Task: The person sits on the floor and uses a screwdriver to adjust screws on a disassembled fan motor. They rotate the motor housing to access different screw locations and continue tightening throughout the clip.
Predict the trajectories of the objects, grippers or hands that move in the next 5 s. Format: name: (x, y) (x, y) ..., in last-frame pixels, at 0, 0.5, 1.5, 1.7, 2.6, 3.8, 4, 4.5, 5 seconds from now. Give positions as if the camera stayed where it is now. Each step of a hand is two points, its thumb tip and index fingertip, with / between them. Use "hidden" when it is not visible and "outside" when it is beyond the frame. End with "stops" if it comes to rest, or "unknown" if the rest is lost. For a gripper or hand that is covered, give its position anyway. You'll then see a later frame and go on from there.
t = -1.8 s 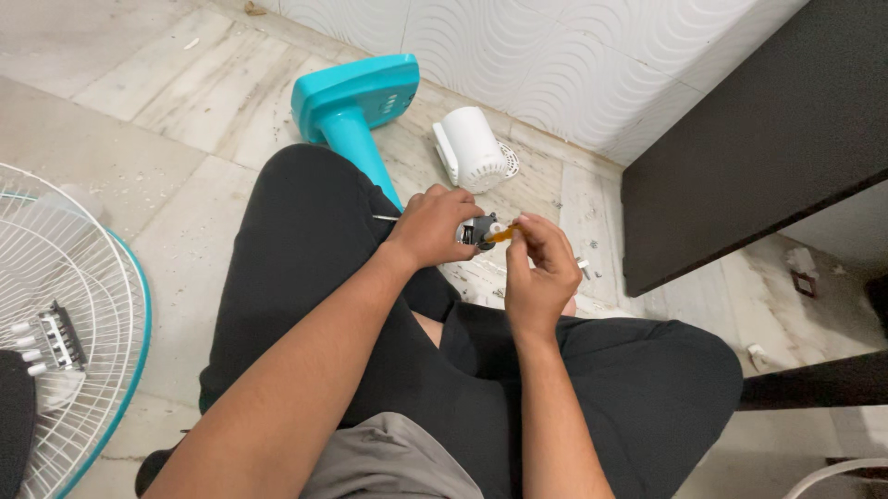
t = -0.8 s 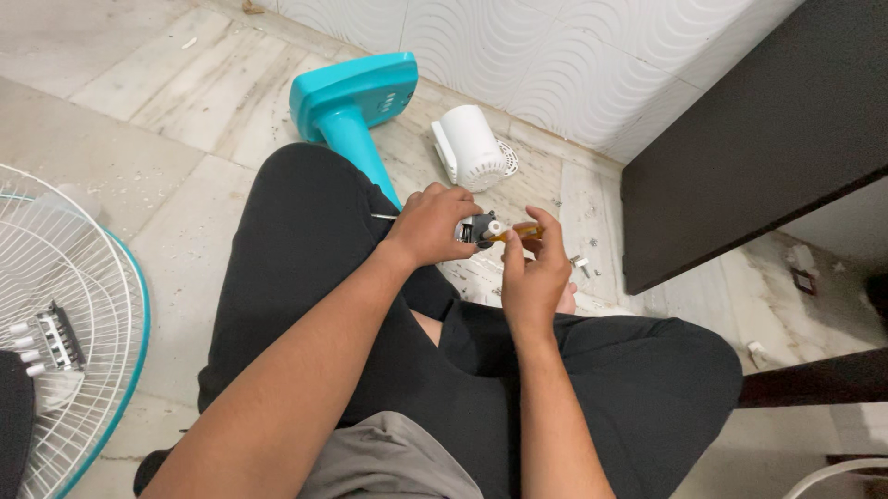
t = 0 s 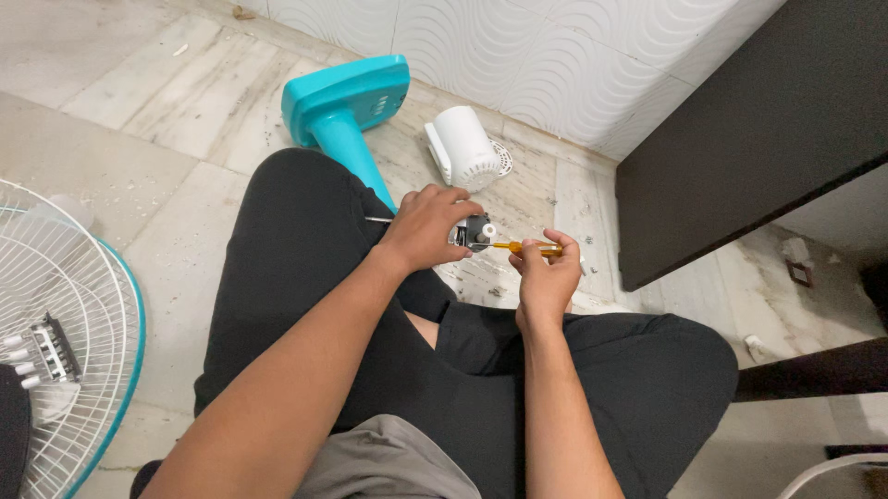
grey and black fan motor: (458, 231) (460, 220) (457, 211) (458, 208) (464, 218) (458, 226) (456, 228) (431, 236) (465, 230)
yellow-handled screwdriver: (520, 248) (520, 248) (513, 248) (502, 248) (535, 245) (501, 232) (498, 232) (497, 245) (520, 235)
left hand: (466, 255)/(480, 214) (471, 243)/(472, 236) (461, 236)/(473, 220) (463, 230)/(473, 215) (476, 244)/(485, 202) (472, 253)/(472, 219) (467, 253)/(473, 221) (461, 254)/(463, 254) (470, 241)/(482, 224)
right hand: (528, 241)/(545, 232) (533, 243)/(550, 235) (523, 246)/(535, 251) (520, 256)/(528, 260) (550, 235)/(577, 224) (498, 236)/(512, 203) (490, 235)/(501, 203) (507, 234)/(512, 223) (548, 235)/(560, 225)

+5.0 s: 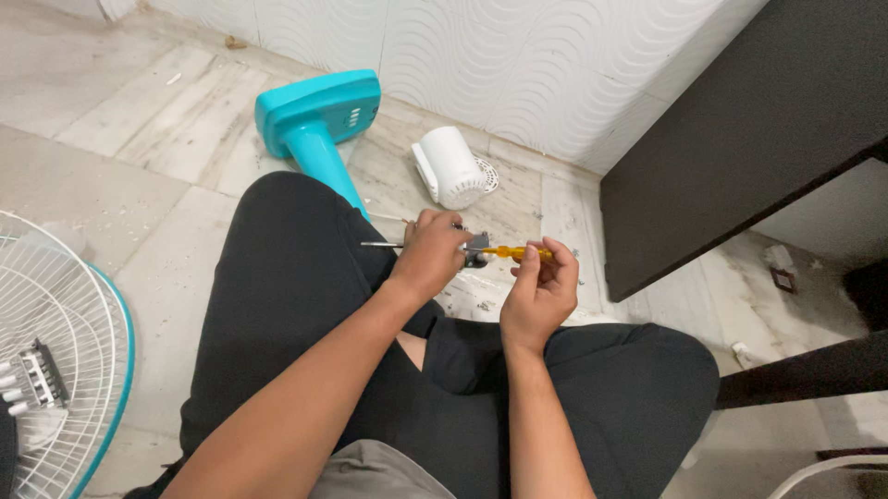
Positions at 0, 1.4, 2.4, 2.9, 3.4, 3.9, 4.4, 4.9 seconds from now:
yellow-handled screwdriver: (505, 251) (494, 251) (482, 247) stops
left hand: (458, 257)/(469, 241) (453, 243)/(451, 222) stops
right hand: (532, 250)/(544, 240) (503, 248)/(513, 238) (483, 249)/(497, 211) (490, 245)/(505, 217) (485, 245)/(496, 220) (480, 249)/(490, 221) (482, 244)/(489, 213) (481, 246)/(494, 222)

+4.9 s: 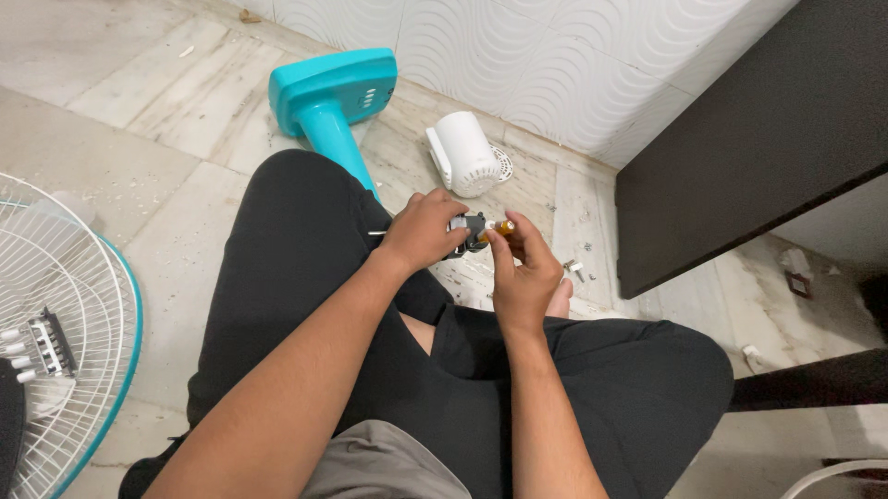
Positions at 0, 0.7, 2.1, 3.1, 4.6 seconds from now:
right hand: (494, 233)/(509, 210) (494, 235)/(517, 202) (494, 240)/(509, 211) (504, 236)/(512, 235) (486, 249)/(489, 240)

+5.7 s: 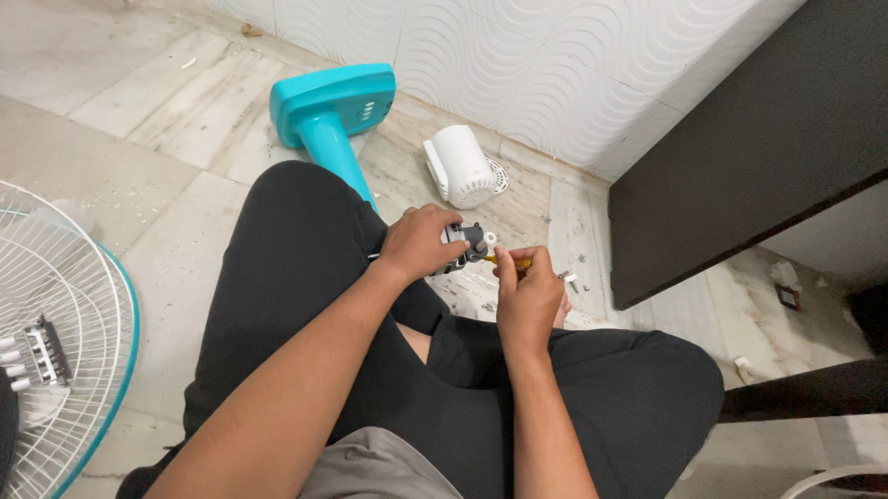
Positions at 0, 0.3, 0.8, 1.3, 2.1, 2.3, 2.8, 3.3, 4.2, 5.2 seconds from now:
right hand: (499, 249)/(509, 257) (502, 256)/(510, 252) (490, 260)/(489, 249) (497, 251)/(521, 232) (501, 262)/(506, 254) (502, 251)/(512, 257) (504, 255)/(515, 258) (509, 254)/(511, 251) (501, 272)/(497, 265) (502, 257)/(515, 278)

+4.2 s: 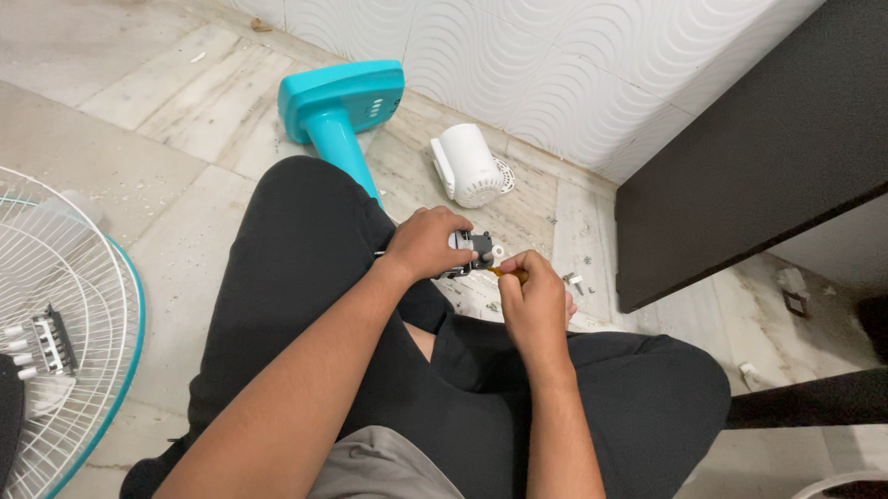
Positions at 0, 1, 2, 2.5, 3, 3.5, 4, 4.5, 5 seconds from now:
grey and black fan motor: (458, 251) (456, 255) (456, 256) (455, 256) (457, 250) (457, 245) (477, 251) (497, 253) (507, 265)
yellow-handled screwdriver: (505, 272) (507, 272) (506, 275) (501, 275) (531, 274) (548, 269) (563, 265) (576, 261) (565, 259)
left hand: (472, 256)/(469, 229) (470, 261)/(468, 235) (468, 262)/(467, 234) (468, 265)/(467, 237) (468, 256)/(466, 228) (473, 244)/(462, 221) (492, 258)/(486, 227) (508, 265)/(509, 235) (515, 275)/(517, 249)
right hand: (512, 275)/(508, 269) (512, 261)/(524, 281) (511, 267)/(516, 273) (503, 271)/(506, 278) (538, 272)/(540, 271) (488, 295)/(488, 284) (482, 302)/(481, 295) (551, 258)/(567, 250) (538, 260)/(551, 249)

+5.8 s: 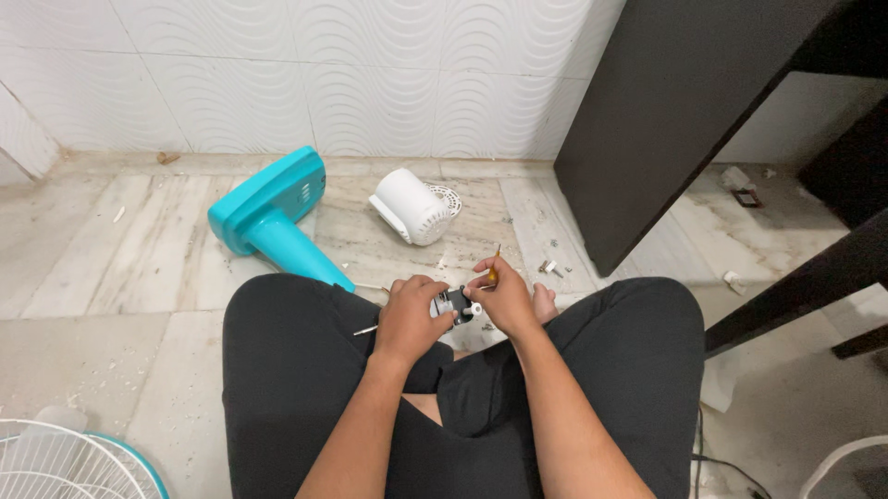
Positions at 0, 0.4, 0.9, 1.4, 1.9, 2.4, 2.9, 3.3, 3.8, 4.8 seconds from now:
right hand: (468, 291)/(477, 273) (467, 294)/(472, 276) (518, 251)/(505, 256) (485, 269)/(488, 269) (484, 272)/(488, 272) (473, 277)/(484, 277) (487, 289)/(491, 278) (481, 285)/(486, 276) (479, 283)/(485, 278) (479, 279)/(493, 263)

